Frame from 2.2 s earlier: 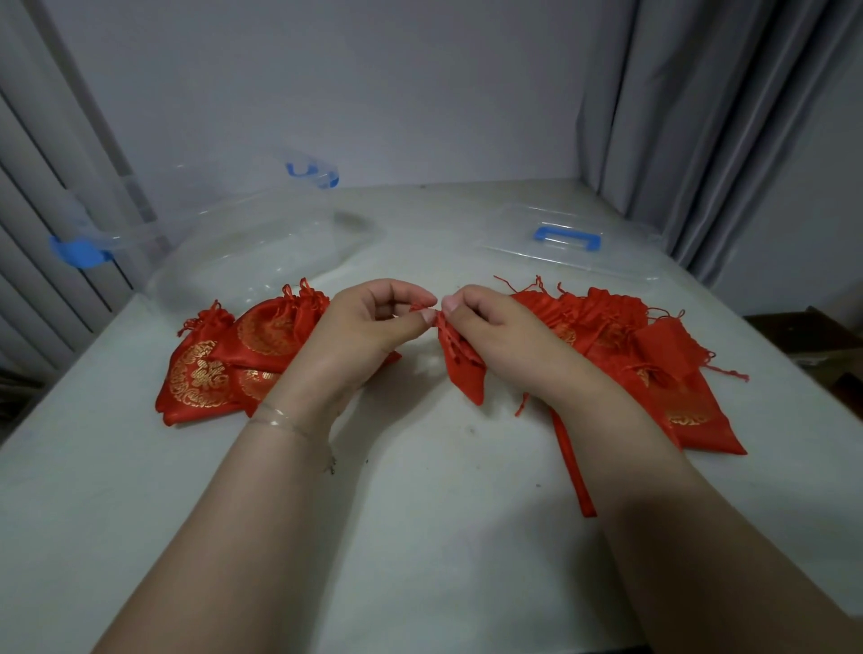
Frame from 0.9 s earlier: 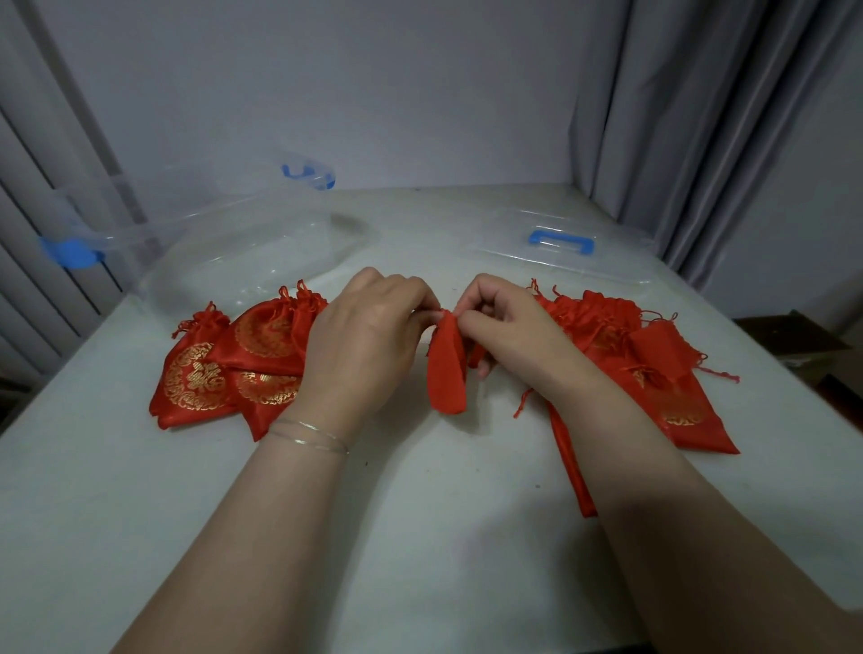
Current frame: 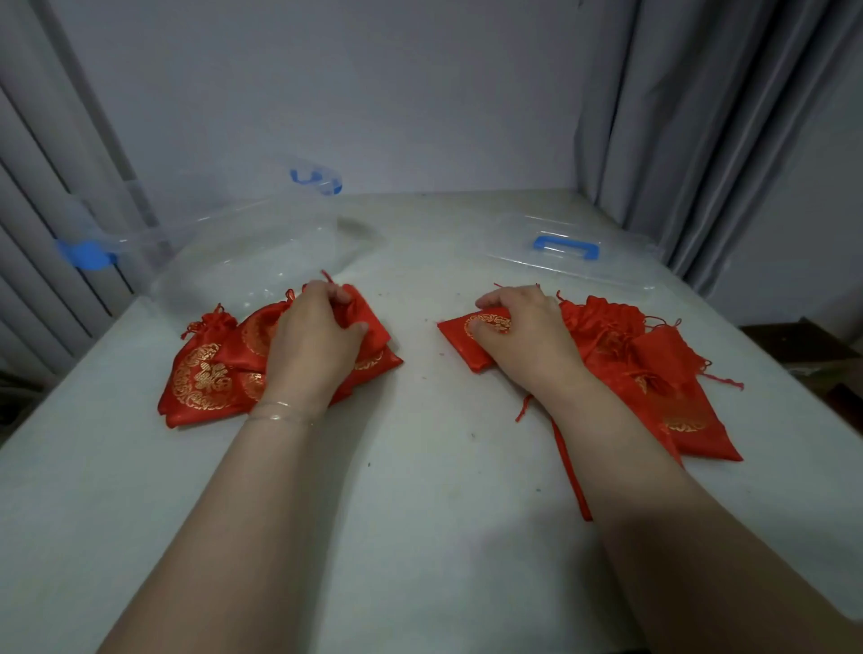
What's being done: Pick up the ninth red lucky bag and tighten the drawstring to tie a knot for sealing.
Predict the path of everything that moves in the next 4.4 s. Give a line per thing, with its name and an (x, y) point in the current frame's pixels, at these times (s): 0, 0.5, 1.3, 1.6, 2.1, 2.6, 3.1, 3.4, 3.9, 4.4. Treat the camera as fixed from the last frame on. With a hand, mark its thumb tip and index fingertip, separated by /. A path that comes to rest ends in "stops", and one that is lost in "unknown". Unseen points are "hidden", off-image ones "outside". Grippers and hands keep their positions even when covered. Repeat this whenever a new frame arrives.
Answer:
red lucky bag with gold emblem: (361, 328) (335, 317) stops
red lucky bag with gold emblem: (485, 334) (482, 305) (435, 354) (438, 365) (452, 361) (507, 380) (459, 399) (462, 412) (433, 403) (406, 384)
left hand: (361, 322)/(343, 300) (417, 281)/(428, 334) (433, 323)/(441, 303) (408, 290)/(429, 298) (389, 289)/(397, 314) (463, 302)/(466, 331) (438, 320)/(436, 347) (440, 336)/(448, 334) (445, 328)/(448, 324) (435, 315)/(440, 316)
right hand: (472, 322)/(475, 301) (493, 313)/(468, 298) (476, 276)/(453, 318) (473, 283)/(454, 328) (507, 275)/(475, 302) (530, 293)/(510, 310) (487, 287)/(484, 329) (449, 284)/(455, 320) (455, 296)/(430, 304) (441, 322)/(438, 327)

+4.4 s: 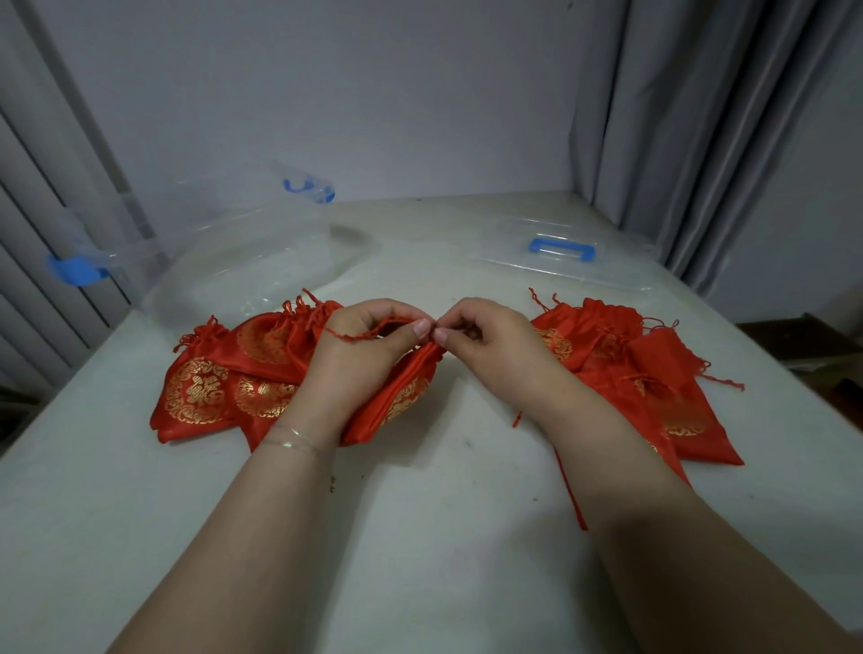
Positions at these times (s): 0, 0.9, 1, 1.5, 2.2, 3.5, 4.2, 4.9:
red lucky bag with gold emblem: (399, 394) (444, 406) (448, 413) (411, 409) (494, 403) (434, 416) (400, 407) (407, 428)
left hand: (427, 322)/(431, 323) (429, 347)/(425, 335) (430, 349)/(432, 337) (435, 335)/(437, 333) (460, 340)/(447, 354) (431, 342)/(433, 340) (434, 330)/(430, 342) (421, 346)/(424, 349)
right hand: (433, 329)/(430, 335) (452, 321)/(432, 302) (443, 331)/(423, 318) (447, 347)/(434, 339) (466, 326)/(466, 330) (445, 325)/(443, 320) (437, 344)/(433, 343) (424, 326)/(421, 330)

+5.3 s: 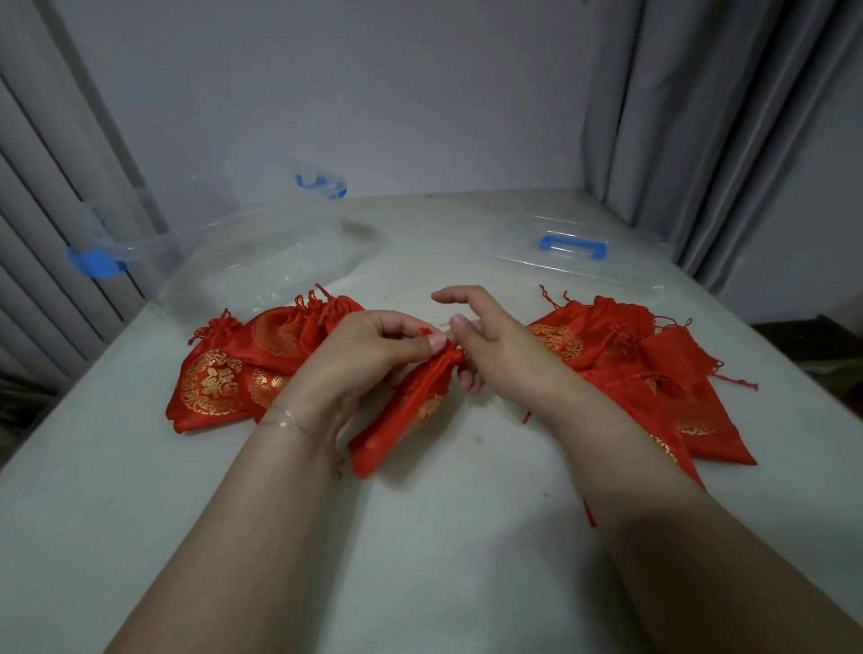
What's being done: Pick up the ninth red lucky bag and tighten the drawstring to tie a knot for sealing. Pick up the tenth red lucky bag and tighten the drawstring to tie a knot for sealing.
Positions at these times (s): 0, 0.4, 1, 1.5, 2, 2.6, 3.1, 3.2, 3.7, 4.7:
red lucky bag with gold emblem: (410, 407) (441, 415) (449, 403) (426, 391) (425, 390) (444, 375) (425, 404) (427, 397) (373, 346) (344, 313)
red lucky bag with gold emblem: (647, 433) (647, 433) (647, 433) (647, 433) (647, 433) (647, 433) (647, 433) (647, 433) (609, 455) (470, 396)
left hand: (447, 343)/(446, 345) (435, 330)/(438, 334) (434, 336)/(433, 333) (440, 333)/(442, 324) (444, 332)/(454, 330) (450, 339)/(449, 340) (450, 333)/(447, 342) (450, 330)/(444, 338) (377, 338)/(345, 311) (444, 308)/(430, 349)
right hand: (445, 314)/(429, 305) (453, 311)/(449, 291) (454, 347)/(449, 332) (446, 328)/(452, 340) (458, 307)/(465, 340) (466, 348)/(455, 347) (463, 316)/(464, 313) (464, 310)/(464, 305) (527, 364)/(555, 361) (474, 293)/(474, 299)

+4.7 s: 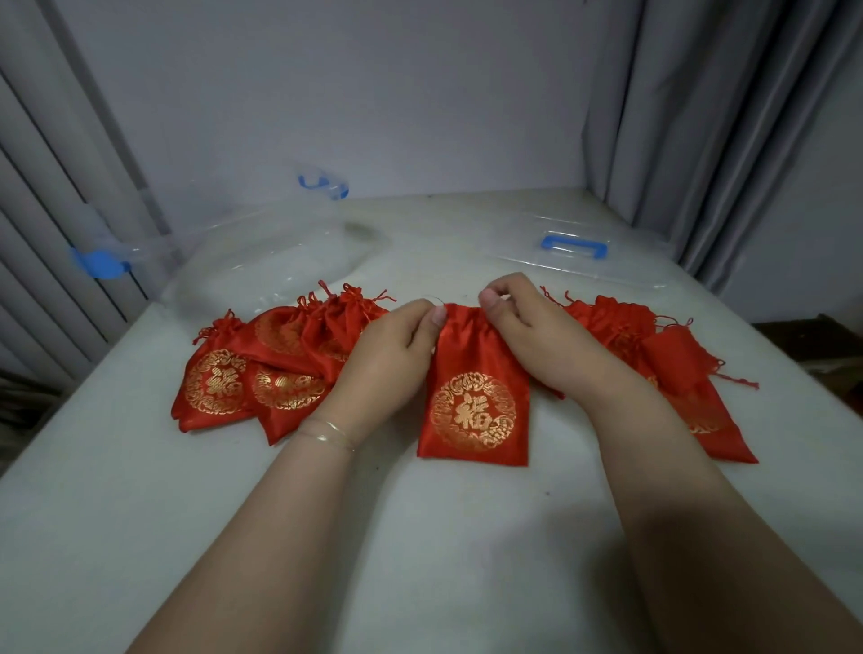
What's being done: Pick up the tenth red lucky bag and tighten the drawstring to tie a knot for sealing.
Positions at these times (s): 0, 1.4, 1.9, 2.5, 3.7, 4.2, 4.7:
red lucky bag with gold emblem: (473, 395) (448, 404) (443, 407) (466, 414) (460, 412) (461, 406) (462, 397)
left hand: (447, 308)/(433, 348) (429, 331)/(434, 332) (427, 336)/(434, 332) (455, 335)/(461, 329) (427, 340)/(439, 332) (433, 323)/(447, 313) (433, 317)/(446, 320)
right hand: (476, 293)/(476, 299) (463, 315)/(476, 337) (436, 303)/(444, 333) (462, 313)/(457, 327) (456, 320)/(467, 343) (456, 327)/(442, 312) (477, 318)/(471, 320)

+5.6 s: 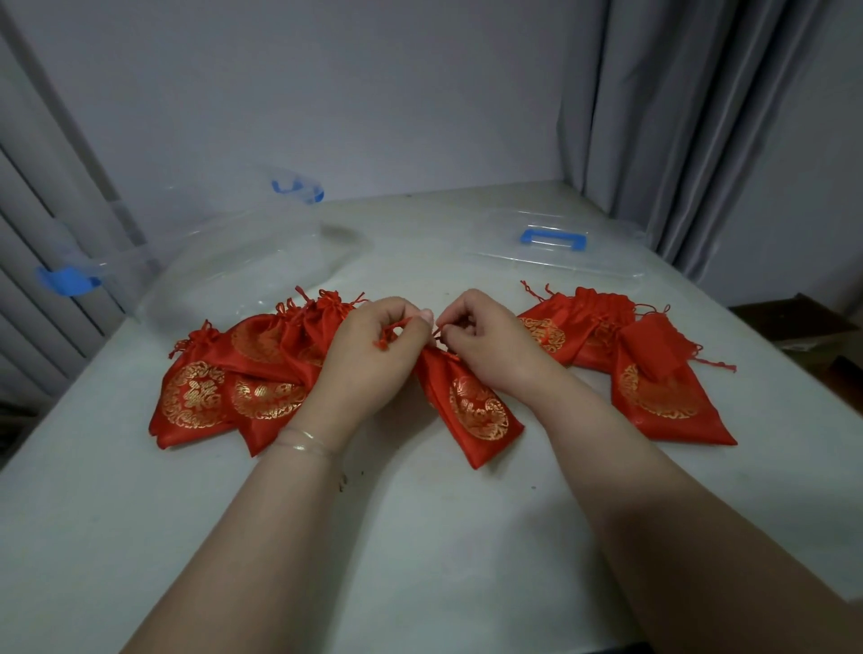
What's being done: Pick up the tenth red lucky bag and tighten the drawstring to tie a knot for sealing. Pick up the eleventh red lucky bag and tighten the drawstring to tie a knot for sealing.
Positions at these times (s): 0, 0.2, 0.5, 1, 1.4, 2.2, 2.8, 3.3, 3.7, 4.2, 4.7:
red lucky bag with gold emblem: (473, 406) (453, 399) (436, 418) (459, 422) (467, 377) (404, 416) (405, 406) (454, 419) (454, 404) (364, 346) (413, 363)
red lucky bag with gold emblem: (545, 333) (545, 333) (545, 333) (545, 333) (545, 333) (545, 333) (545, 333) (545, 333) (545, 333) (498, 338) (482, 289)
left hand: (431, 311)/(433, 342) (423, 317)/(417, 336) (417, 350)/(416, 347) (431, 339)/(436, 335) (415, 326)/(415, 314) (409, 334)/(417, 324) (424, 330)/(429, 325) (435, 345)/(431, 354) (425, 325)/(418, 333) (301, 310)/(293, 310) (429, 308)/(429, 327)
right hand: (442, 326)/(437, 324) (435, 322)/(428, 318) (420, 341)/(407, 335) (427, 329)/(416, 313) (424, 315)/(424, 320) (421, 338)/(415, 333) (439, 342)/(429, 337) (449, 327)/(451, 325) (488, 299)/(474, 283) (483, 339)/(498, 320) (476, 301)/(478, 279)

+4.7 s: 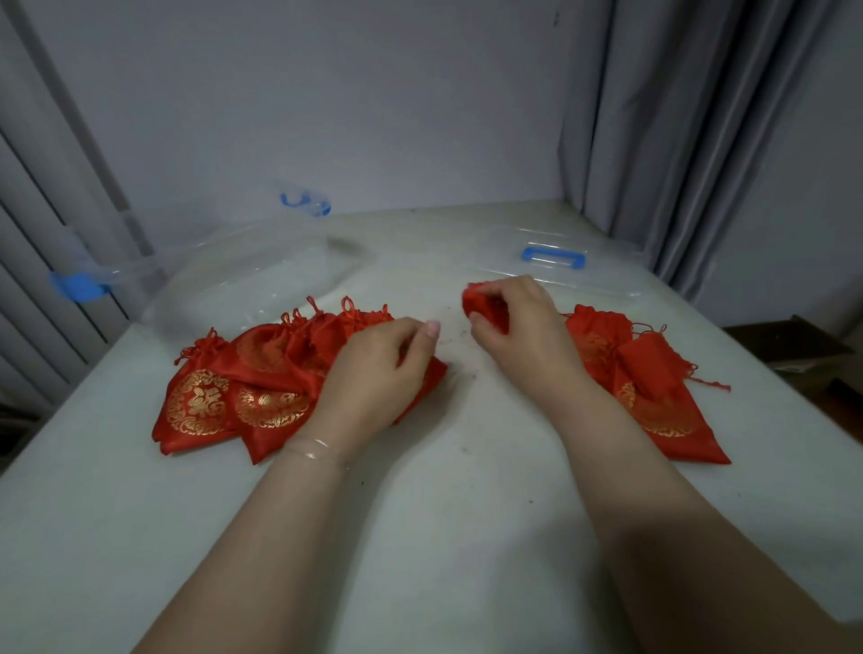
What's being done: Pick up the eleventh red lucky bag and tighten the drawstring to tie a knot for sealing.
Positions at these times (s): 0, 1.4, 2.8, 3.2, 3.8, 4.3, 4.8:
red lucky bag with gold emblem: (487, 307) (462, 375) (438, 404) (447, 406) (434, 394) (437, 396) (421, 411)
left hand: (432, 323)/(432, 341) (408, 302)/(423, 351) (411, 352)/(420, 348) (424, 350)/(435, 341) (428, 335)/(439, 322) (422, 341)/(430, 329) (421, 331)/(432, 318)
right hand: (478, 317)/(479, 295) (526, 283)/(503, 305) (406, 339)/(400, 351) (436, 312)/(432, 295) (447, 313)/(446, 334) (447, 324)/(445, 331) (435, 331)/(437, 331)

